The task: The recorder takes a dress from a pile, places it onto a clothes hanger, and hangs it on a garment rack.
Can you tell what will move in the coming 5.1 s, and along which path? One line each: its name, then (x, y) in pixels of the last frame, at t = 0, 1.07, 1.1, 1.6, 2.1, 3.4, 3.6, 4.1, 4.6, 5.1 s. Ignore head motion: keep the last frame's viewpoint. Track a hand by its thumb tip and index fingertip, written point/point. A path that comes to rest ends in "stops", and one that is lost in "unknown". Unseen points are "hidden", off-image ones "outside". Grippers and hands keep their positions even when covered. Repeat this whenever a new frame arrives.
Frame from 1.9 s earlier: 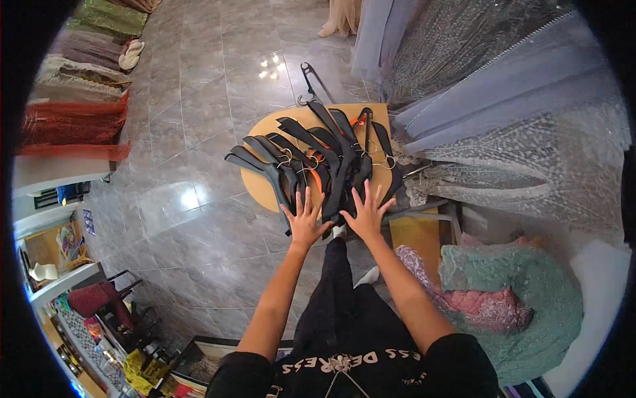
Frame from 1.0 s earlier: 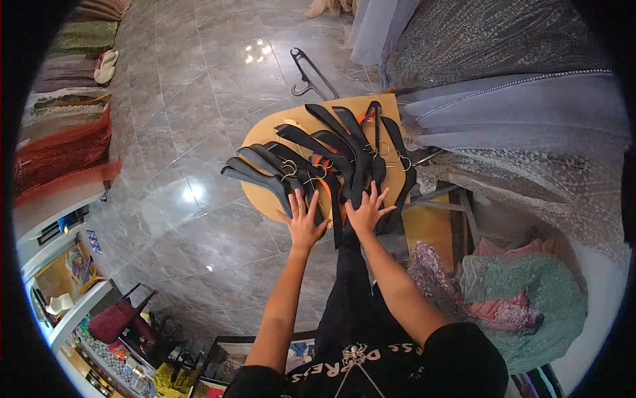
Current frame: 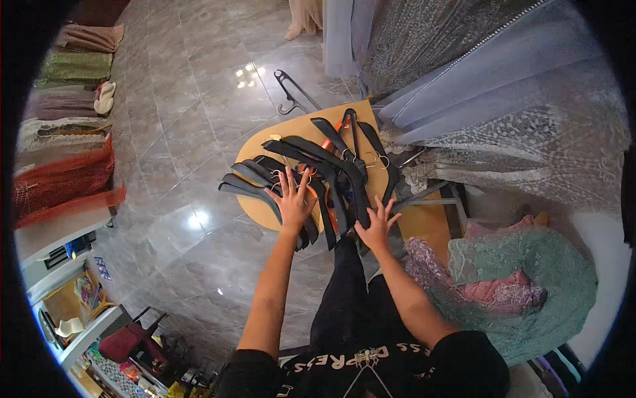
black hanger with metal hook: (352, 171) (539, 297) (541, 305) (543, 373) (545, 362) (578, 307) (577, 306) (573, 311) (575, 304) (576, 312)
green embroidered dress: (552, 284) (552, 284) (552, 284) (552, 284) (528, 313) (529, 313) (529, 312) (530, 317) (531, 325) (534, 335)
left hand: (316, 199)/(306, 170) (506, 259)/(526, 260) (515, 268)/(535, 270) (560, 322)/(573, 316) (572, 309)/(576, 306) (569, 308)/(576, 312) (570, 306)/(577, 310) (567, 310)/(573, 314) (571, 303)/(578, 306) (573, 310)/(580, 313)
right hand: (356, 223)/(366, 211) (519, 325)/(529, 327) (520, 331)/(529, 334) (519, 376)/(518, 381) (524, 366)/(524, 371) (569, 320)/(576, 315) (573, 313)/(579, 306) (564, 326)/(565, 326) (543, 360)/(544, 360) (561, 358)/(563, 359)

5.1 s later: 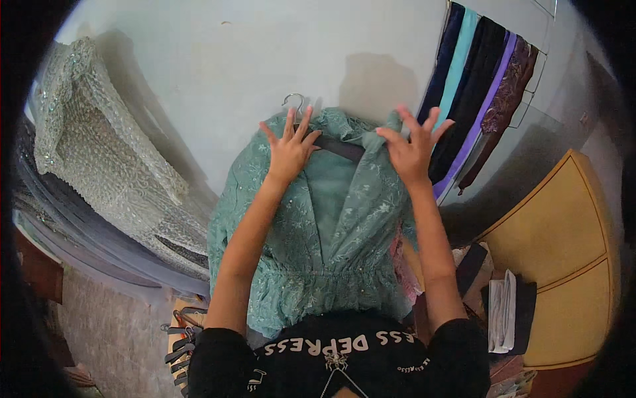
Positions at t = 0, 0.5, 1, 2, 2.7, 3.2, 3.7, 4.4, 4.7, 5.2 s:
black hanger with metal hook: (316, 140) (311, 142) (306, 144) (307, 128) stops
left hand: (317, 148)/(317, 132) (310, 147)/(309, 135) (301, 146)/(303, 136) (311, 194)/(308, 184) (331, 292)/(303, 251) (332, 286)/(305, 249) (327, 271)/(300, 239) (329, 271)/(296, 236) (326, 268)/(286, 235) (326, 269)/(287, 234)
right hand: (387, 136)/(379, 134) (400, 143)/(393, 138) (424, 153)/(413, 151) (343, 228)/(343, 216) (326, 278)/(326, 266) (331, 273)/(330, 269) (333, 266)/(333, 262) (332, 266)/(332, 263) (333, 261)/(330, 261) (333, 252)/(331, 251)

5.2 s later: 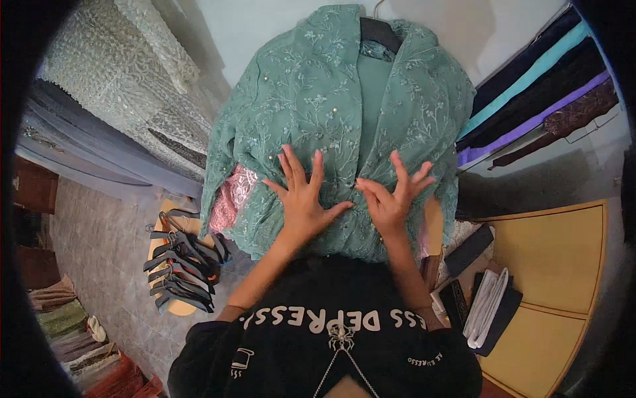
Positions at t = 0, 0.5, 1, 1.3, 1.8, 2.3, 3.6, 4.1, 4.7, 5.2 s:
left hand: (347, 202)/(314, 149) (349, 185)/(316, 133) (349, 185)/(318, 134) unknown
right hand: (361, 185)/(360, 183) (363, 182)/(359, 180) (368, 168)/(363, 166) (367, 163)/(364, 162) (367, 164)/(367, 161) (374, 152)/(369, 151) (374, 138)/(372, 136) (374, 132)/(373, 129) (380, 107)/(380, 106) (379, 101)/(380, 99)

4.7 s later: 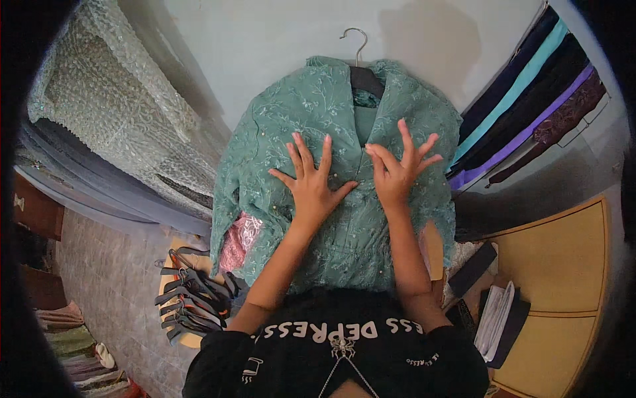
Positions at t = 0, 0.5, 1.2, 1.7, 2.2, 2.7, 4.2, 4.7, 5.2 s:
black hanger with metal hook: (363, 78) (363, 78) (363, 78) (363, 78) (363, 78) (363, 78) (367, 65) (391, 28) (376, 45)
green embroidered dress: (345, 189) (346, 189) (345, 191) (344, 189) (345, 186) (343, 185) (342, 186) (354, 172) (347, 182)
left hand: (352, 184)/(328, 138) (352, 187)/(328, 140) (354, 171)/(334, 116) (354, 170)/(330, 120) unknown
right hand: (369, 151)/(369, 149) (368, 144)/(369, 142) (366, 159)/(367, 157) (370, 140)/(370, 138) (371, 120)/(372, 119) (373, 106)/(374, 106) (369, 85)/(379, 56) (390, 57)/(403, 23) (422, 106)/(446, 96)

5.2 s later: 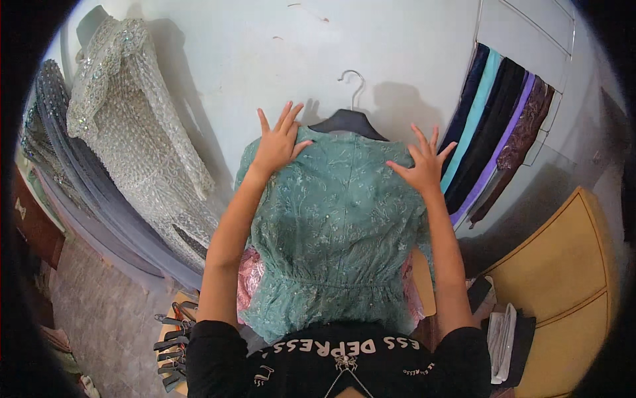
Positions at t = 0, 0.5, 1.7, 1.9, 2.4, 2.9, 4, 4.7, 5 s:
black hanger with metal hook: (348, 121) (351, 106) (351, 119) (359, 116) (362, 108) (376, 110) (358, 288) (333, 140) (334, 143)
green embroidered dress: (336, 231) (338, 224) (340, 233) (343, 226) (343, 226) (341, 259) (321, 356) (321, 264) (323, 254)
left hand: (310, 139)/(296, 123) (317, 131)/(298, 117) (320, 135)/(302, 122) (307, 143)/(290, 125) (295, 144)/(272, 125) (268, 159)/(236, 136) (196, 297)/(148, 255) (267, 189)/(242, 162) (280, 180)/(259, 157)
right hand: (390, 164)/(409, 152) (394, 147)/(412, 136) (404, 155)/(421, 149) (406, 155)/(423, 148) (407, 154)/(429, 143) (439, 178)/(470, 161) (459, 326)/(506, 288) (385, 187)/(411, 172) (376, 180)/(395, 167)

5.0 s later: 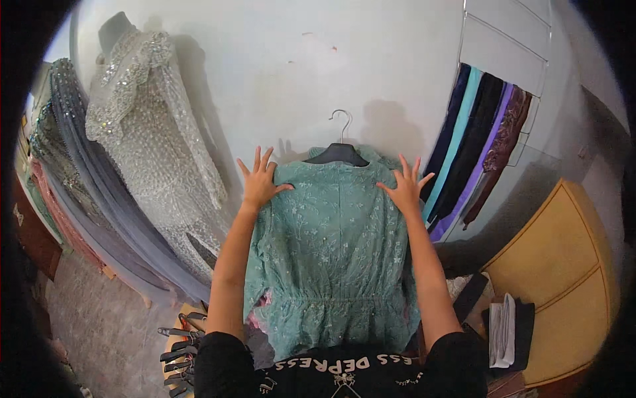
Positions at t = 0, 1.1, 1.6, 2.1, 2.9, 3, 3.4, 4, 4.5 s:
green embroidered dress: (333, 254) (342, 244) (345, 248) (345, 248) (340, 251) (342, 250) (344, 254) stops
right hand: (378, 185)/(394, 173) (381, 227)/(383, 205) (385, 252)/(389, 234) (386, 221)/(398, 201) (430, 275)/(434, 264) (438, 272)/(440, 263) (393, 289)/(404, 270) (416, 300)/(428, 293) (425, 316)/(441, 314)

